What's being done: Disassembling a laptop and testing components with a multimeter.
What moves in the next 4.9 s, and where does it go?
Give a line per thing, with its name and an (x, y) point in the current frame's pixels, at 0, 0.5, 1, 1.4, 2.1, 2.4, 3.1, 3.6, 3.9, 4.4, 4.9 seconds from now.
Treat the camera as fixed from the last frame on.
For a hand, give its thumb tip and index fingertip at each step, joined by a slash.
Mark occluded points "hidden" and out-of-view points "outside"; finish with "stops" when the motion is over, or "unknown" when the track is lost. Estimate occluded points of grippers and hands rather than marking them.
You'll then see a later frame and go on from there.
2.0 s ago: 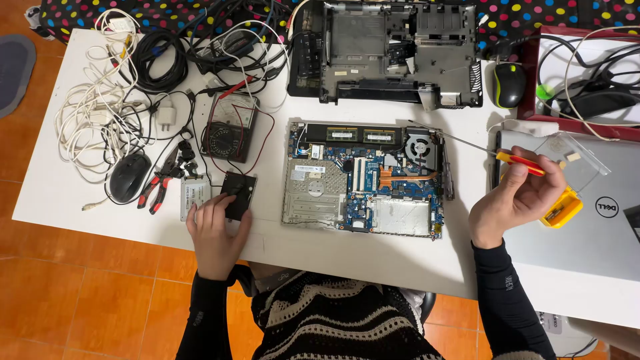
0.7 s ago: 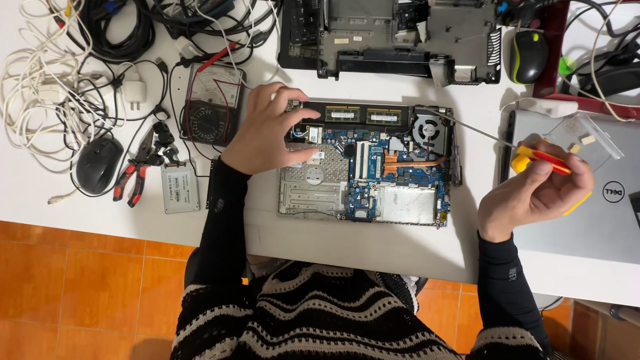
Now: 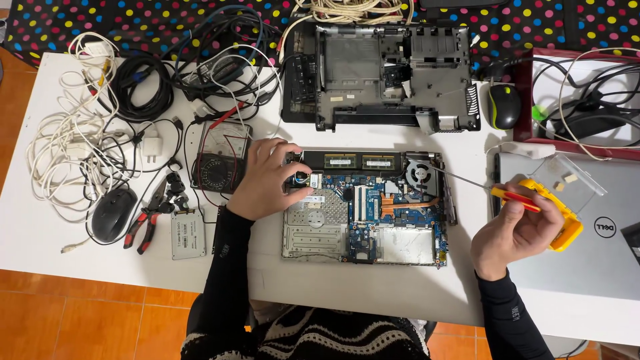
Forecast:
yellow and red screwdriver: (488, 188) (487, 187) (487, 186) (485, 185) (485, 188) (486, 186) (486, 186) (486, 183) (489, 178) (486, 175) (489, 164)
small Wi-Fi card with white label: (316, 181) (316, 181) (316, 181) (316, 181) (312, 178) (310, 169) (305, 153) (302, 160) (303, 153) stops
left hand: (310, 191)/(305, 175) (309, 192)/(304, 175) (309, 191)/(304, 174) (309, 189)/(304, 174) (308, 189)/(302, 173) (306, 181)/(302, 163) (301, 162)/(304, 150) (297, 166)/(304, 147) (291, 159)/(296, 147) (294, 157)/(287, 153) (296, 159)/(294, 152)
right hand: (518, 203)/(534, 201) (515, 201)/(532, 199) (515, 200)/(532, 198) (514, 198)/(530, 197) (513, 198)/(528, 198) (513, 199)/(529, 198) (514, 198)/(530, 198) (512, 195)/(532, 194) (507, 193)/(522, 199) (507, 192)/(522, 199) (492, 187)/(510, 198)

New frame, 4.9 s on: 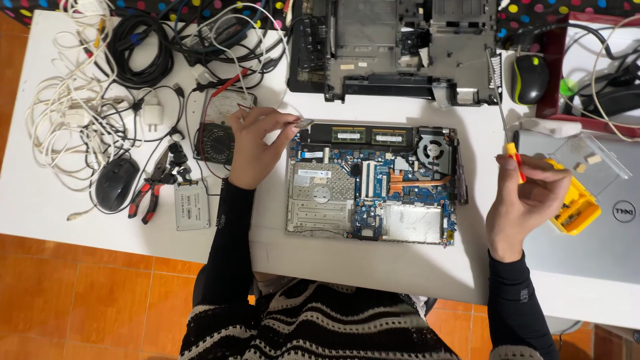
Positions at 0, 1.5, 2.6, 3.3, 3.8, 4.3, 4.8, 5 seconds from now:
yellow and red screwdriver: (507, 138) (472, 149) (465, 146) (462, 157) stops
small Wi-Fi card with white label: (304, 123) (289, 140) (298, 181) (312, 173) stops
black multimeter probe: hidden hidden hidden hidden hidden (210, 91) (225, 81) (215, 83)
left hand: (297, 129)/(295, 122) (284, 125)/(285, 106) (293, 160)/(305, 140) (315, 163)/(310, 163) (221, 111)/(224, 112) (188, 109)/(212, 87) (213, 81)/(215, 72) (202, 85)/(200, 75)
right hand: (507, 163)/(526, 175) (472, 164)/(481, 153) (473, 157)/(472, 151) (471, 157)/(470, 150) (470, 157)/(466, 147) (461, 156)/(457, 147) stops

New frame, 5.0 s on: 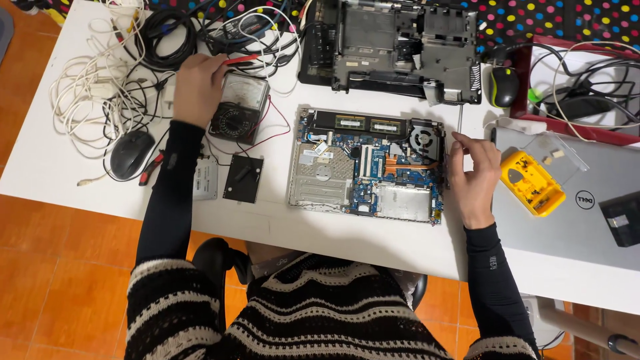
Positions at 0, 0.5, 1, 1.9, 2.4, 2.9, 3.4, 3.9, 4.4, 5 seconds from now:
red multimeter probe: (240, 60) (261, 107) (298, 177) (373, 155) (348, 167) (380, 181) (383, 176) (369, 170) (363, 176) (359, 177)
black multimeter probe: (236, 65) (261, 111) (293, 168) (366, 138) (332, 146) (333, 162) (312, 159) (319, 179) stops
black drive cover plate: (243, 178) (243, 178) (245, 180) (249, 185) (256, 177) (247, 190) stops
left hand: (224, 66)/(224, 57) (228, 135)/(238, 116) (281, 197)/(281, 177) (262, 198)/(240, 173) (271, 180)/(258, 155) (331, 170)/(343, 166) (315, 162)/(311, 155) (322, 181)/(322, 173) (320, 182)/(321, 177) (317, 186)/(319, 181)
right hand: (458, 145)/(455, 136) (365, 161)/(370, 132) (308, 170)/(303, 154) (353, 137)/(356, 126) (344, 158)/(335, 144) (366, 172)/(358, 151) (380, 179)/(374, 167) (365, 177)/(364, 168) (362, 180)/(361, 175) (359, 181)/(357, 176)

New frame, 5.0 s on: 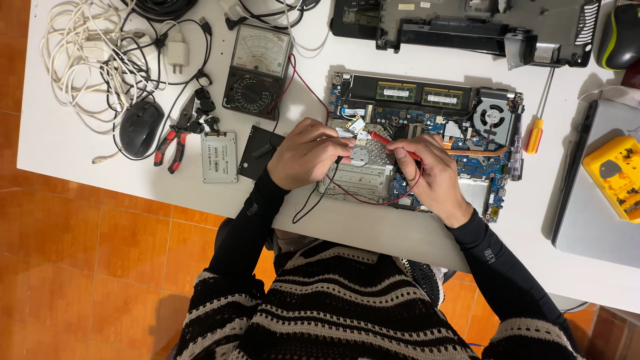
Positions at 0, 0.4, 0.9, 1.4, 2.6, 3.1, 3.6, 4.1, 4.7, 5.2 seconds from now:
black multimeter probe: (342, 153) (342, 153) (342, 151) (343, 151) (343, 154) (345, 150) (346, 148) (346, 148) (347, 148) (350, 136)
right hand: (393, 152)/(391, 145) (394, 153)/(392, 147) (392, 155)/(391, 147) (391, 156)/(391, 147) (389, 159)/(389, 149) (387, 164)/(386, 156) (382, 167)/(380, 159) (383, 168)/(381, 158) (383, 167)/(381, 158) (396, 153)/(396, 145)

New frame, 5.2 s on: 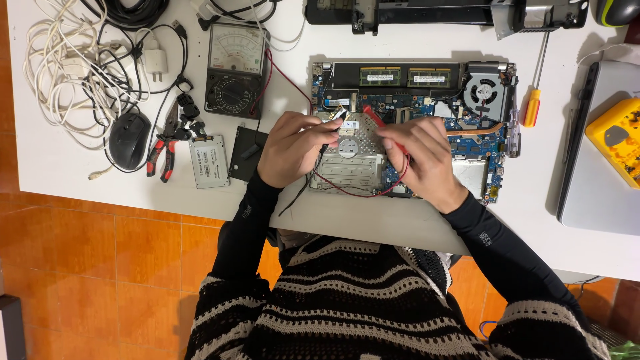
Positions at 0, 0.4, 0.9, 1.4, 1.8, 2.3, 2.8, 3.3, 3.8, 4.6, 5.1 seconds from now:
red multimeter probe: (384, 128) (386, 122) (373, 130) (370, 132) (368, 107) (359, 94) (356, 98) (355, 74) (359, 69) (349, 81) (345, 85)
black multimeter probe: (333, 128) (322, 114) (321, 116) (325, 117) (330, 113) (330, 111) (334, 108) (326, 91) (315, 74) (321, 70) (321, 68)
left hand: (329, 139)/(330, 137) (326, 118)/(324, 109) (329, 118)/(326, 109) (332, 121)/(326, 112) (337, 118)/(332, 109) (337, 118)/(332, 106) (338, 117)/(335, 104) (334, 99)/(331, 86) (320, 72)/(318, 62) (326, 68)/(323, 57) (328, 69)/(324, 58)
right hand: (382, 141)/(381, 133) (384, 135)/(385, 124) (373, 143)/(371, 130) (369, 146)/(366, 134) (368, 118)/(366, 108) (355, 98)/(360, 97) (353, 99)/(358, 99) (349, 79)/(359, 77) (351, 66)/(361, 64) (340, 82)/(355, 78) (336, 88)/(353, 85)

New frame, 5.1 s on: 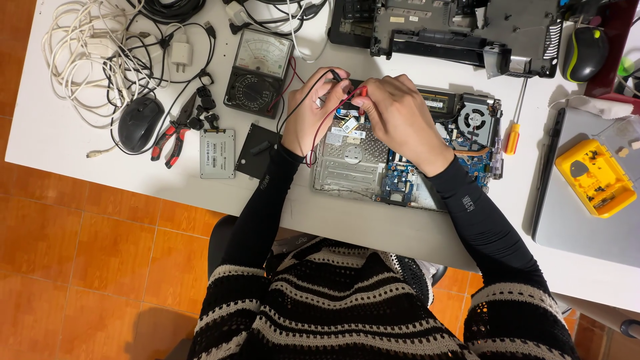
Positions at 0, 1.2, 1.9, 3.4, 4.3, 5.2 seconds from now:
right hand: (354, 100)/(368, 100) (365, 89)/(375, 92) (366, 87)/(372, 87) (362, 92)/(373, 93) (362, 91)/(374, 92) (358, 99)/(371, 99)

